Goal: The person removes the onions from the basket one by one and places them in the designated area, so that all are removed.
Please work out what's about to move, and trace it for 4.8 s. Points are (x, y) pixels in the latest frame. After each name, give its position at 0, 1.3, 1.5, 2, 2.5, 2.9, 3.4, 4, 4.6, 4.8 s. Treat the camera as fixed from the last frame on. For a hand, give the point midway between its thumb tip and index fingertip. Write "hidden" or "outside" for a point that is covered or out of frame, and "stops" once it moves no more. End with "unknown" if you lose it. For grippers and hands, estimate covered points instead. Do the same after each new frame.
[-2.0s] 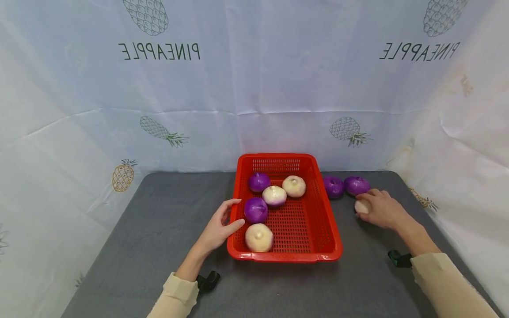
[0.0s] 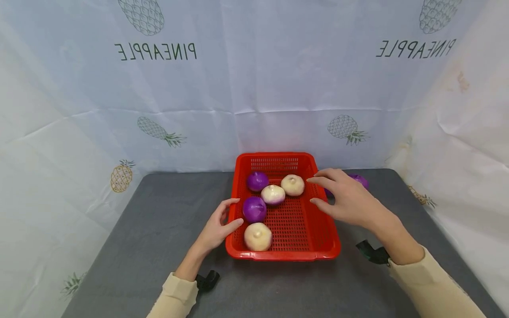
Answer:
white onion: (293, 185) (293, 185) (293, 185) (293, 185) (292, 185) (291, 186) (291, 185) (291, 188) (294, 195) (294, 196)
right hand: (313, 195) (287, 202) (290, 196) (292, 188) (289, 187) (287, 187) (285, 190) (289, 194) (288, 200) (289, 202)

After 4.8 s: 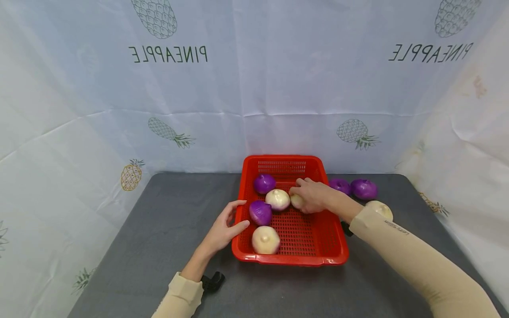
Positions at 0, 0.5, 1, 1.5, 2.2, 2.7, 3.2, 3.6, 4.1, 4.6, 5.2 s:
white onion: (301, 200) (302, 201) (304, 200) (317, 195) (345, 191) (351, 196) (349, 204) (348, 211) stops
right hand: (296, 205) (299, 207) (302, 207) (316, 203) (345, 197) (349, 201) (348, 210) (345, 215) (344, 215) (346, 210) (346, 205)

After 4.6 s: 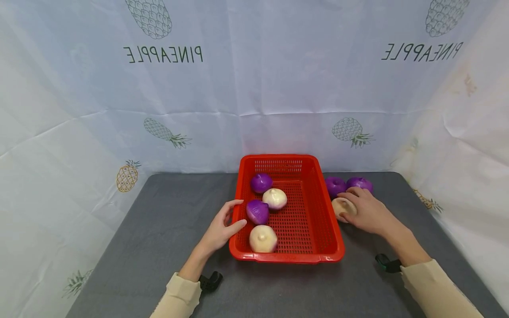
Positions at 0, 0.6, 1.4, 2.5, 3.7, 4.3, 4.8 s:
left hand: (243, 214) (243, 214) (243, 214) (244, 215) (255, 215) (264, 229) (268, 235)
right hand: (342, 208) (341, 202) (330, 211) (325, 218) stops

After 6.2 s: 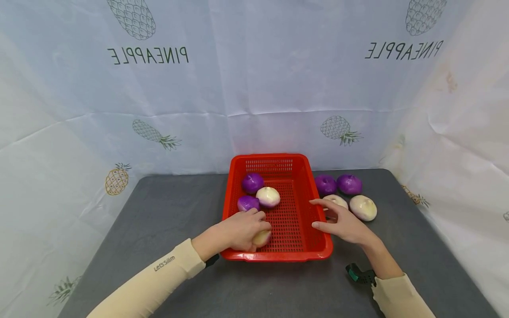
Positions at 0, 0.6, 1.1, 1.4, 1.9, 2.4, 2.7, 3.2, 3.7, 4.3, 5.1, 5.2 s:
white onion with purple tinge: (258, 235) (260, 229) (257, 223) (251, 214) (235, 198) (221, 187) (214, 183) (206, 181) (199, 183) (191, 187) (184, 191) (183, 191)
left hand: (264, 243) (265, 236) (260, 229) (255, 220) (238, 203) (225, 191) (218, 187) (209, 184) (203, 186) (195, 190) (189, 192) (187, 193)

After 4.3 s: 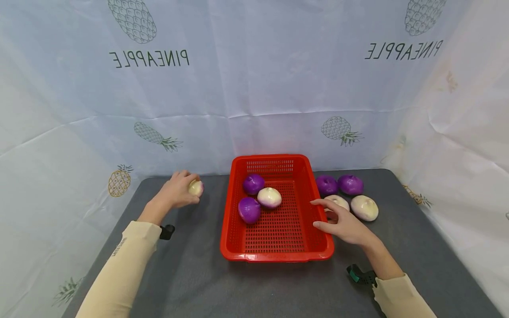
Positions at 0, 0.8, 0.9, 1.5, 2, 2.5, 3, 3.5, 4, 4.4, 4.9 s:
white onion with purple tinge: (192, 188) (186, 192) (185, 193) (183, 194) stops
left hand: (196, 191) (191, 194) (189, 194) (188, 192) (190, 185) (199, 179) (210, 177) (224, 178) (240, 191) (248, 200) (254, 210)

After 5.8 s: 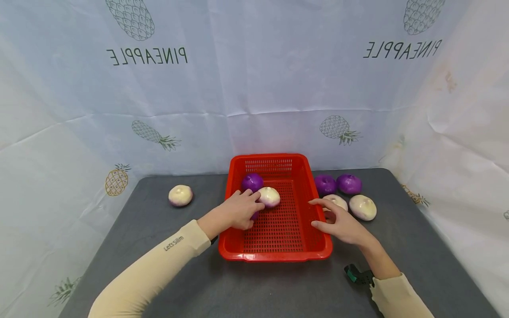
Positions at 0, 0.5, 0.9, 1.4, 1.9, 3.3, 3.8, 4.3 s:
purple onion: (248, 211) (249, 211) (252, 209) (254, 204) (248, 196) (214, 172) (211, 179) (212, 187)
left hand: (258, 219) (259, 218) (261, 216) (260, 209) (252, 199) (217, 173) (215, 181) (216, 189)

